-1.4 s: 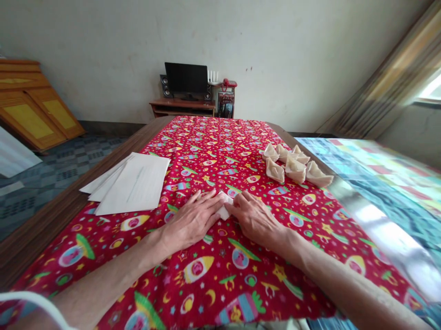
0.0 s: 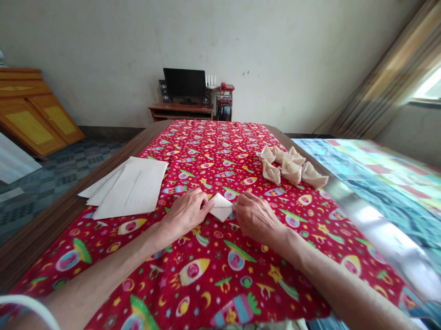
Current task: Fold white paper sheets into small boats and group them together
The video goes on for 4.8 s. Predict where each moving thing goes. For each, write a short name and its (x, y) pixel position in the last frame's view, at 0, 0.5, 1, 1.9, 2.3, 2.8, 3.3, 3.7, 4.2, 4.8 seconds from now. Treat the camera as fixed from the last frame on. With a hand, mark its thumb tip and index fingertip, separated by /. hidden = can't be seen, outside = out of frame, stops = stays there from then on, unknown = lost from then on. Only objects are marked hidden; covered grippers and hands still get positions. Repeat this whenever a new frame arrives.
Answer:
left hand: (212, 200)/(204, 207) (219, 193)/(223, 199) (215, 201)/(218, 185) (214, 210)/(217, 213) (214, 208)/(219, 202) (220, 222)/(224, 215) (216, 213)/(217, 216) (211, 207)/(207, 212) (209, 207)/(204, 210) (217, 218)/(225, 206)
right hand: (238, 212)/(239, 218) (226, 203)/(222, 200) (230, 196)/(231, 202) (235, 215)/(220, 220) (238, 209)/(230, 212) (230, 226)/(223, 218) (228, 219)/(222, 215) (224, 200)/(226, 204) (222, 200)/(227, 202) (220, 199)/(228, 200)

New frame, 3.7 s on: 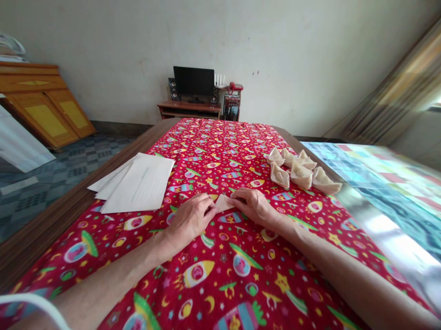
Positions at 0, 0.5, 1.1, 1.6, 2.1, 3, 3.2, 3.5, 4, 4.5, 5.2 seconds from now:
left hand: (216, 208)/(213, 213) (215, 207)/(210, 210) (223, 220)/(232, 208) (220, 221)/(226, 209) (215, 212)/(217, 211) (221, 206)/(224, 201) (222, 205)/(225, 200) (224, 204)/(230, 198) (221, 199)/(227, 179) (225, 201)/(232, 182) (221, 209)/(226, 208)
right hand: (230, 201)/(232, 205) (229, 202)/(233, 204) (227, 200)/(234, 202) (237, 212)/(232, 211) (243, 209)/(241, 212) (227, 207)/(227, 208) (230, 203)/(226, 206) (228, 203)/(228, 204) (230, 200)/(227, 200) (230, 199)/(230, 199) (236, 211)/(233, 207)

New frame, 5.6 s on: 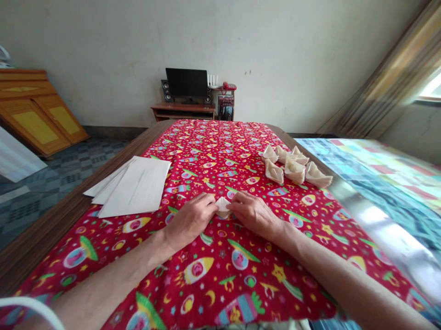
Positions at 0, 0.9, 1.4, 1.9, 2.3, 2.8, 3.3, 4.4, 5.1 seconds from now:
folded white paper boat: (223, 207) (223, 208) (223, 207) (218, 197) (223, 205) (224, 205) (223, 206) stops
left hand: (216, 210)/(218, 214) (219, 205)/(213, 211) (214, 202)/(210, 206) (213, 197)/(211, 202) (221, 204)/(218, 207) (218, 207)/(219, 209) (218, 201)/(213, 206) (220, 204)/(211, 209) (214, 196)/(212, 201)
right hand: (232, 210)/(231, 213) (226, 206)/(232, 207) (231, 204)/(234, 207) (224, 203)/(228, 209) (228, 201)/(226, 204) (231, 206)/(232, 210) (230, 202)/(233, 206) (226, 205)/(230, 203) (230, 207)/(233, 209)

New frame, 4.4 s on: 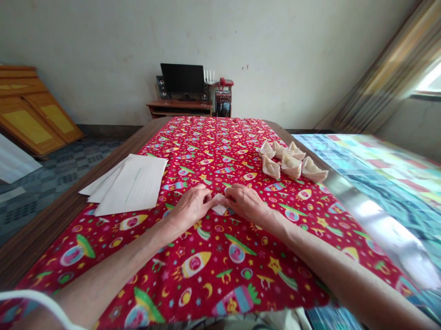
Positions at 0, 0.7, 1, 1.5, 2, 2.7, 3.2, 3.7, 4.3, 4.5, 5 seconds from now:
folded white paper boat: (219, 204) (219, 204) (220, 205) (224, 203) (224, 196) (222, 189) (224, 193) (226, 193) (224, 194) stops
left hand: (218, 199)/(208, 205) (211, 193)/(209, 198) (220, 196)/(217, 199) (223, 195)/(222, 198) (218, 185)/(216, 192) (203, 182)/(201, 187) (210, 196)/(226, 190) (204, 209)/(227, 194) (201, 209)/(218, 198) (205, 210)/(220, 198) (204, 208)/(216, 202)
right hand: (223, 201)/(228, 199) (227, 202)/(231, 204) (226, 201)/(229, 202) (225, 196)/(226, 200) (230, 190)/(229, 197) (240, 183)/(240, 189) (241, 188)/(240, 191) (235, 195)/(229, 192) (236, 200)/(237, 204) (230, 203)/(225, 199) (235, 201)/(235, 204)

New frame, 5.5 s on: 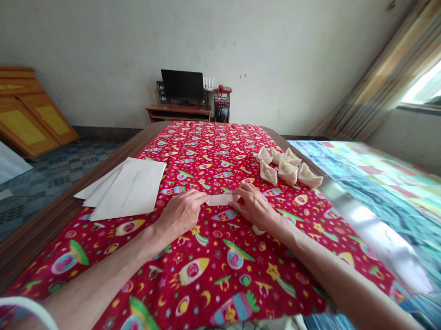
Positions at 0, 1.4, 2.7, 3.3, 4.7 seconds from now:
folded white paper boat: (220, 200) (219, 209) (260, 168) (268, 170) (267, 172)
left hand: (197, 203)/(211, 198) (213, 208)/(216, 196) (217, 199)/(218, 205) (220, 207)/(221, 212) (221, 210)/(221, 215)
right hand: (231, 202)/(233, 199) (226, 205)/(229, 214) (263, 169)/(258, 167) (274, 165)/(276, 173) (269, 174)/(268, 175)

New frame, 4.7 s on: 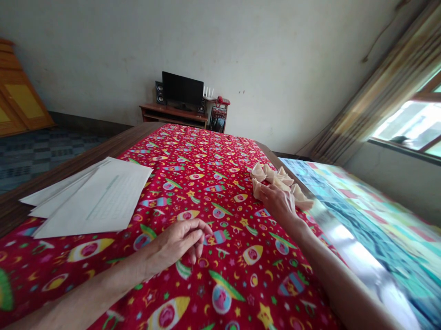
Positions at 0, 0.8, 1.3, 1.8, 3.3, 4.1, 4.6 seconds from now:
left hand: (210, 233)/(210, 238) (243, 182)/(257, 183) (249, 180)/(261, 179) (235, 183)/(249, 181) (119, 229)/(126, 208) (118, 227)/(127, 209) (126, 214)/(118, 221)

